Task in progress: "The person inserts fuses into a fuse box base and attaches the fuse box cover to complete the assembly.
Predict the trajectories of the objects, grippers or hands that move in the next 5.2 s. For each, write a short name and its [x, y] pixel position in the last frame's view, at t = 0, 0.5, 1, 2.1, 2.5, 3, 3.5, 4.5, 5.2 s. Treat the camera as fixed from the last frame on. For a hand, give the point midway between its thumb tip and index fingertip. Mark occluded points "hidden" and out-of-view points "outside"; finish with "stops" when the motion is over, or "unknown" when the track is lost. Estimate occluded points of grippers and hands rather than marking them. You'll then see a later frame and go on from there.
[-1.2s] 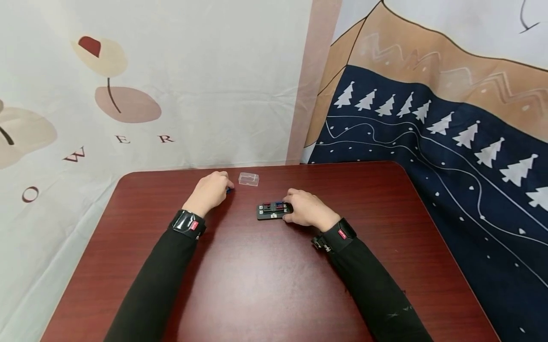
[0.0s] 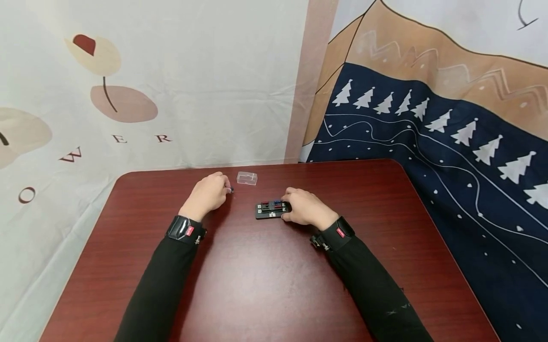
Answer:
small blue blade fuse: [230, 190] [244, 187] [260, 198] [267, 204] stops
left hand: [229, 190] [242, 190] [258, 198] [266, 206] stops

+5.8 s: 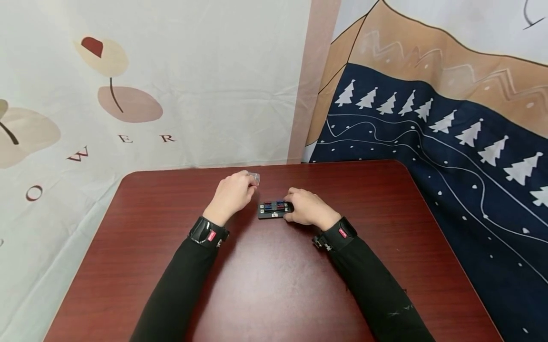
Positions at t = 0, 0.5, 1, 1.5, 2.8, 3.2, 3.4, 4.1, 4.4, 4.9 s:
clear plastic fuse box cover: [252, 179] [250, 178] [250, 179] [251, 181] [273, 201] stops
left hand: [256, 188] [247, 176] [247, 178] [247, 181] [269, 202] stops

